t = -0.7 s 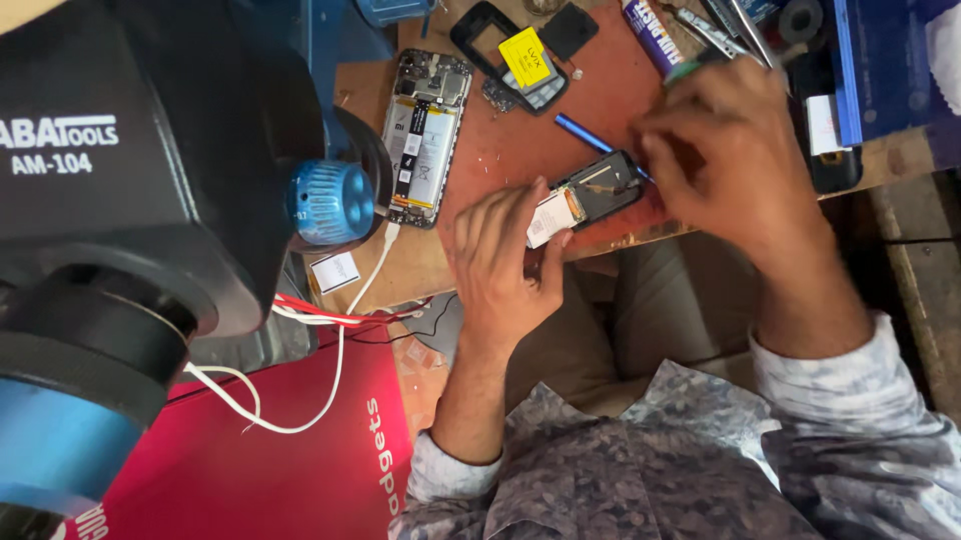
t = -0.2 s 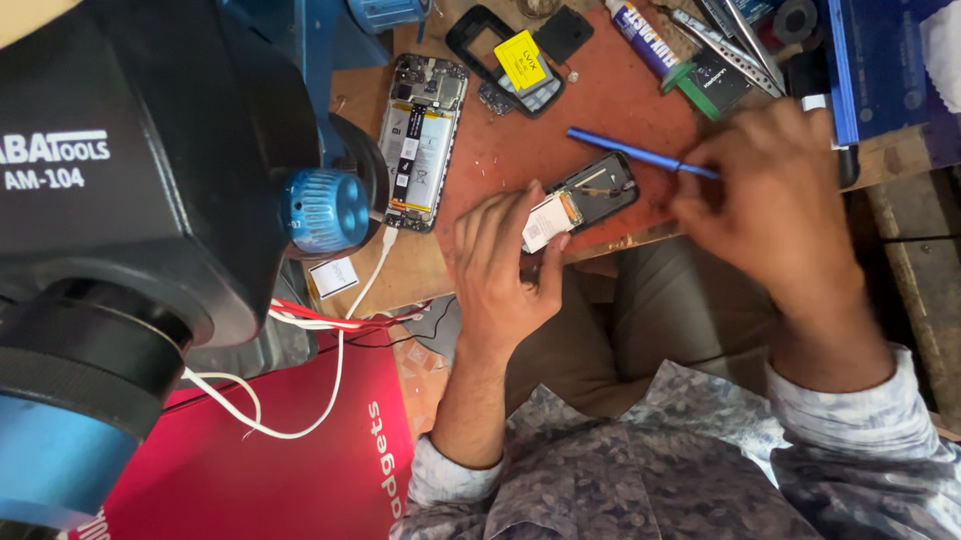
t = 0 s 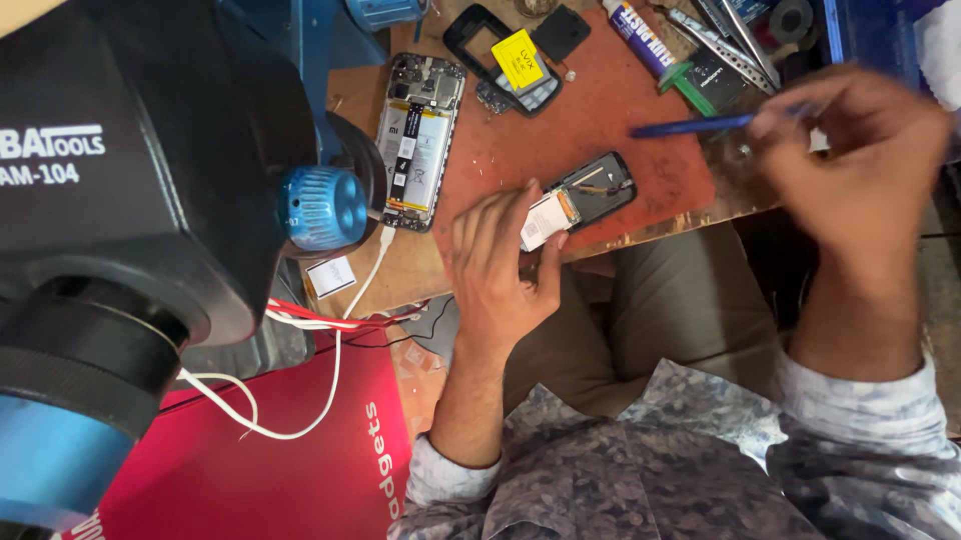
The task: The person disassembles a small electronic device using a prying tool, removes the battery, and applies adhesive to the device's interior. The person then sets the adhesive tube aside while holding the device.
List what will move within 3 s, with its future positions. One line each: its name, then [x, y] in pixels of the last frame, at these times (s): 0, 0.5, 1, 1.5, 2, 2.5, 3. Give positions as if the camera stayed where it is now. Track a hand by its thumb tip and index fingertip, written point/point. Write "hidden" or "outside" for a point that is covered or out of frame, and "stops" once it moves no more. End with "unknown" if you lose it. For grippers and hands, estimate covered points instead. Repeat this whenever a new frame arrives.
blue screwdriver: [709, 125] [628, 48] [688, 105] stops
right hand: [754, 110]/[764, 106] [625, 72]/[645, 57] outside outside outside outside outside

